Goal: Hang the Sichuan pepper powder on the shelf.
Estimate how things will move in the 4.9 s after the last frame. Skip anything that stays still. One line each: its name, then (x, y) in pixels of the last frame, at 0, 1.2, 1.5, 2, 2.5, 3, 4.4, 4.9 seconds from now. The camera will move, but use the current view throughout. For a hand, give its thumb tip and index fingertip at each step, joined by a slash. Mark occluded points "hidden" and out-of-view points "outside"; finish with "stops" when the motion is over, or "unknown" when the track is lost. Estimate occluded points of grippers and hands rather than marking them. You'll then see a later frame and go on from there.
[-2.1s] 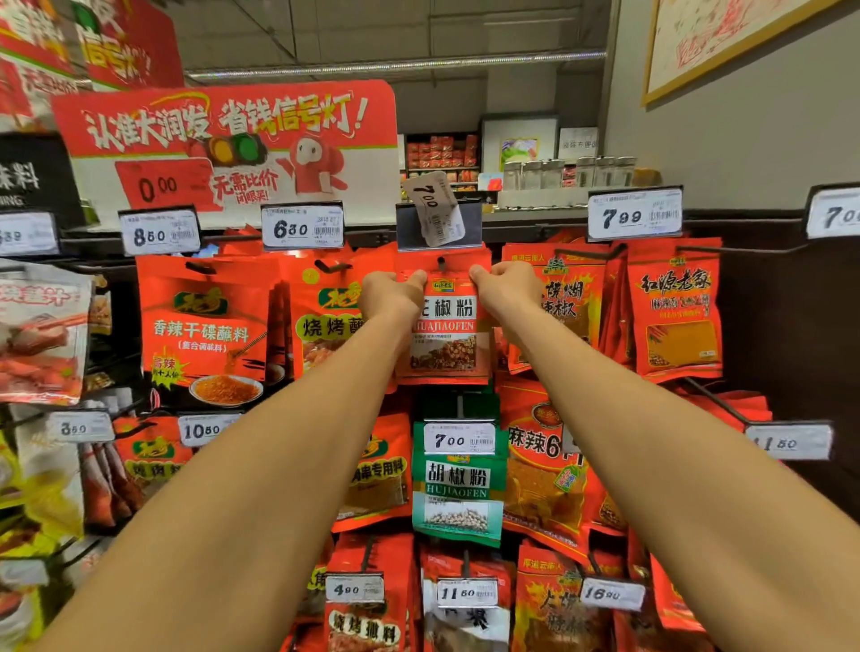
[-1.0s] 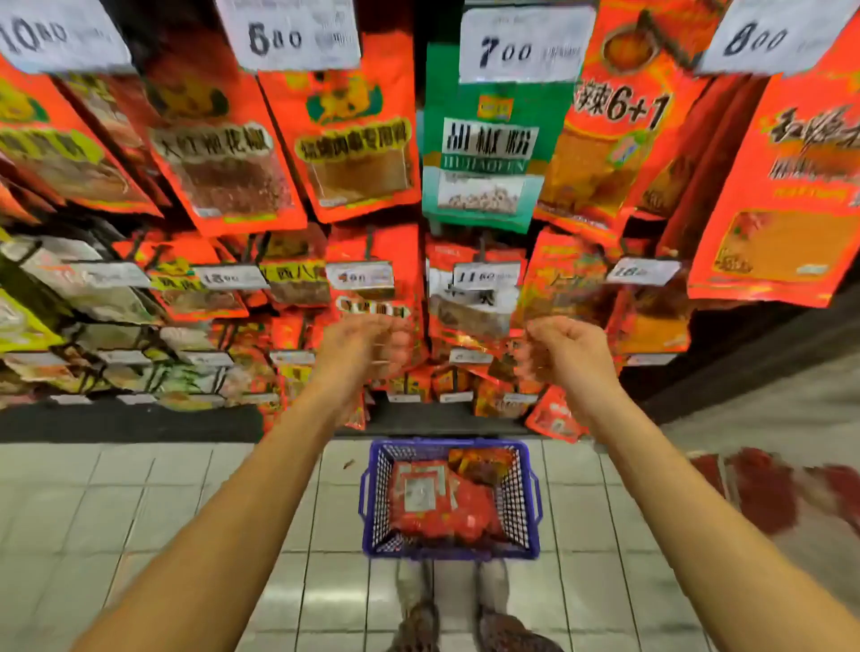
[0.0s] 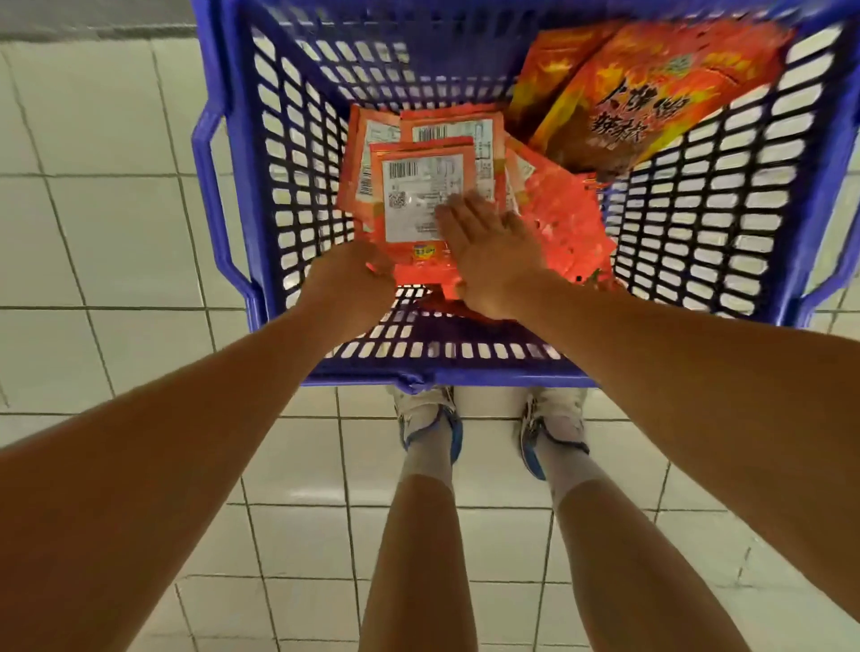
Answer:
red Sichuan pepper powder packet: (457, 134) (494, 191) (640, 189) hidden hidden hidden hidden hidden
red Sichuan pepper powder packet: (422, 208) (382, 211) (355, 112) hidden hidden hidden hidden hidden
left hand: (381, 288)/(378, 275) (350, 241)/(346, 231) (457, 134)/(503, 96) unknown
right hand: (467, 279)/(447, 203) (550, 266)/(552, 264) (819, 61)/outside unknown

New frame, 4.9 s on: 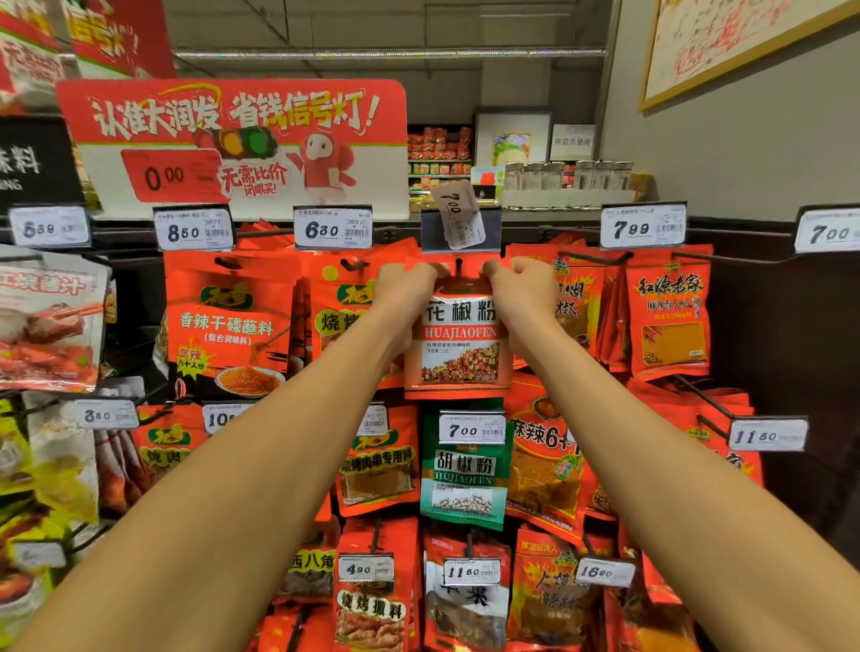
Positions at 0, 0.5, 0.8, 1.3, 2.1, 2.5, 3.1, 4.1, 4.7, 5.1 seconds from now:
red Sichuan pepper powder packet: (458, 329) (462, 319) (461, 315) stops
red Sichuan pepper powder packet: hidden hidden hidden hidden hidden outside outside outside outside (470, 482)
red Sichuan pepper powder packet: hidden hidden hidden hidden outside outside outside outside outside (350, 485)
left hand: (451, 269)/(440, 274) (438, 268)/(414, 274) (440, 267)/(427, 282) (409, 359)/(422, 371) outside outside outside outside outside (339, 472)/(344, 460)
right hand: (484, 260)/(492, 287) (487, 266)/(489, 289) (487, 273)/(488, 285) (538, 366)/(529, 377) outside outside outside outside (468, 651)/(476, 641) (488, 421)/(486, 422)

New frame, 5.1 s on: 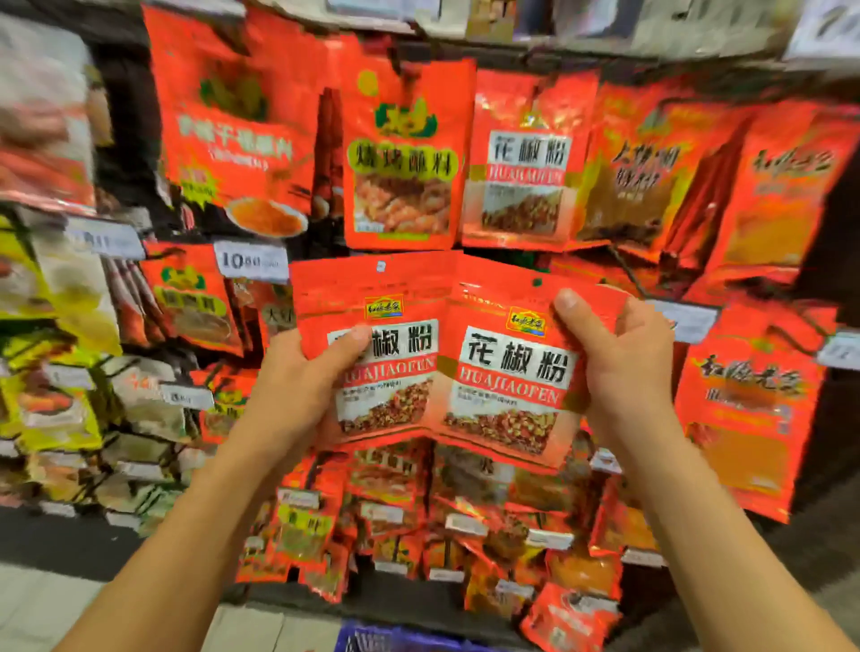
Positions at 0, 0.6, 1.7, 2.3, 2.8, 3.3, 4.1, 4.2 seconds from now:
red Sichuan pepper powder packet: (515, 363) (560, 203) (534, 114) hidden hidden hidden hidden hidden
red Sichuan pepper powder packet: (380, 350) (453, 223) (479, 213) (523, 195) (512, 189) (510, 182) (500, 164) (496, 173)
left hand: (372, 332)/(378, 321) (443, 136)/(449, 149) (488, 121)/(478, 132) (536, 85)/(524, 97) (506, 120)/(478, 130) (503, 124)/(471, 149) (494, 147)/(471, 139) (500, 142)/(478, 135)
right hand: (555, 296)/(553, 297) (583, 94)/(589, 124) (576, 84)/(568, 113) (599, 67)/(597, 129) (571, 126)/(584, 145) (565, 116)/(575, 146) (549, 138)/(557, 144) (549, 140)/(560, 147)

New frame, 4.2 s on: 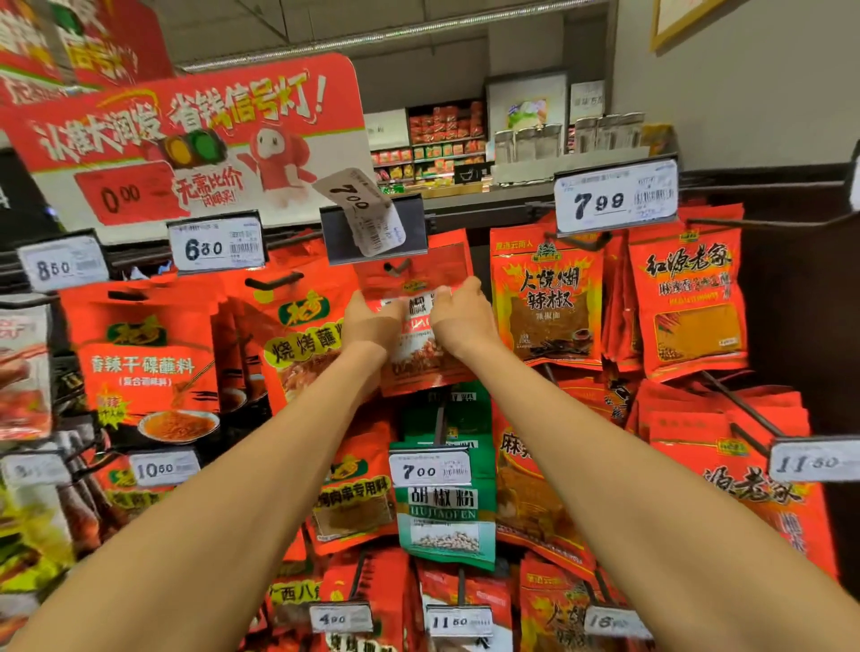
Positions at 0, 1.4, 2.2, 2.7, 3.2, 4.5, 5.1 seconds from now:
red Sichuan pepper powder packet: (417, 316) (432, 306) hidden hidden hidden hidden hidden
left hand: (401, 296)/(386, 292) (398, 319)/(406, 311) outside outside outside outside outside
right hand: (445, 287)/(464, 285) (492, 289)/(485, 291) outside outside outside outside outside

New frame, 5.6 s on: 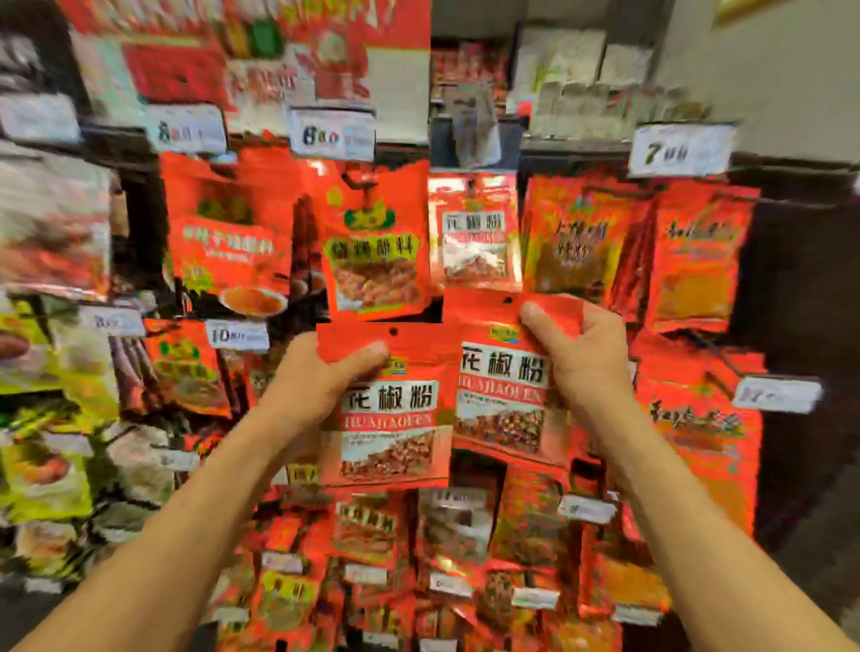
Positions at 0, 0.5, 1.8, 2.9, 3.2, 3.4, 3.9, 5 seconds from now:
red Sichuan pepper powder packet: (508, 376) (498, 274) (476, 190) hidden hidden hidden hidden hidden
red Sichuan pepper powder packet: (388, 406) (416, 301) (445, 282) (470, 245) (470, 245) stops
left hand: (382, 351)/(386, 344) (416, 222)/(418, 236) (445, 204)/(440, 213) (451, 188)/(427, 191) (449, 214)/(443, 219) (422, 248)/(428, 254) (377, 531)/(389, 536) outside
right hand: (523, 302)/(520, 305) (492, 189)/(494, 213) (534, 178)/(528, 182) (496, 190)/(501, 214) (514, 214)/(517, 237) (528, 258)/(519, 265) (491, 540)/(487, 553) outside

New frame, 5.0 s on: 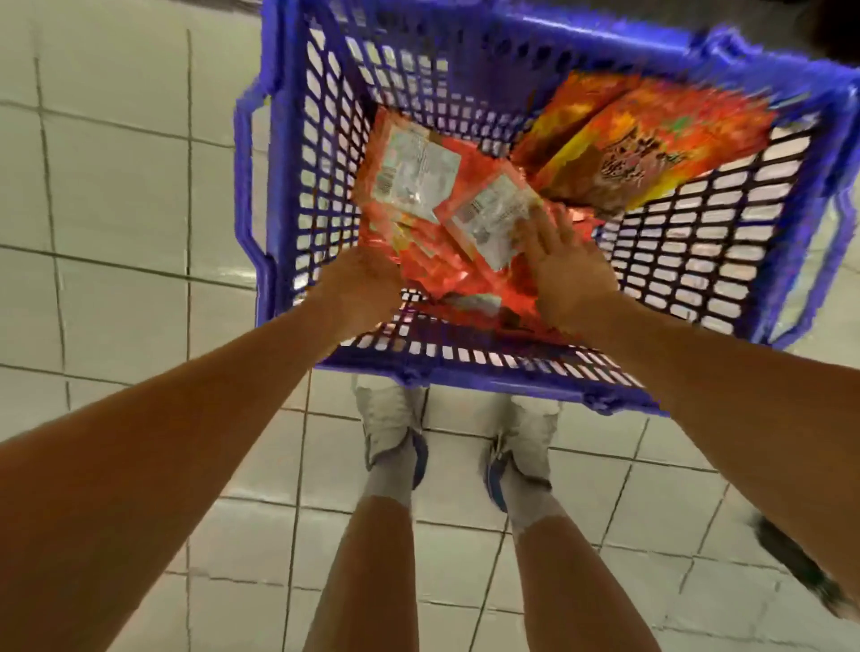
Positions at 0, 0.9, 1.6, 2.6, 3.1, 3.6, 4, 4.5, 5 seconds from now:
red Sichuan pepper powder packet: hidden (499, 233) (571, 226) hidden hidden hidden hidden hidden hidden
red Sichuan pepper powder packet: (492, 223) (396, 224) (479, 119) hidden hidden hidden hidden hidden hidden
left hand: (388, 290)/(398, 298) (367, 252)/(374, 239) (532, 170)/(526, 183) unknown
right hand: (545, 290)/(523, 224) (522, 293)/(505, 218) (585, 199)/(586, 178) unknown

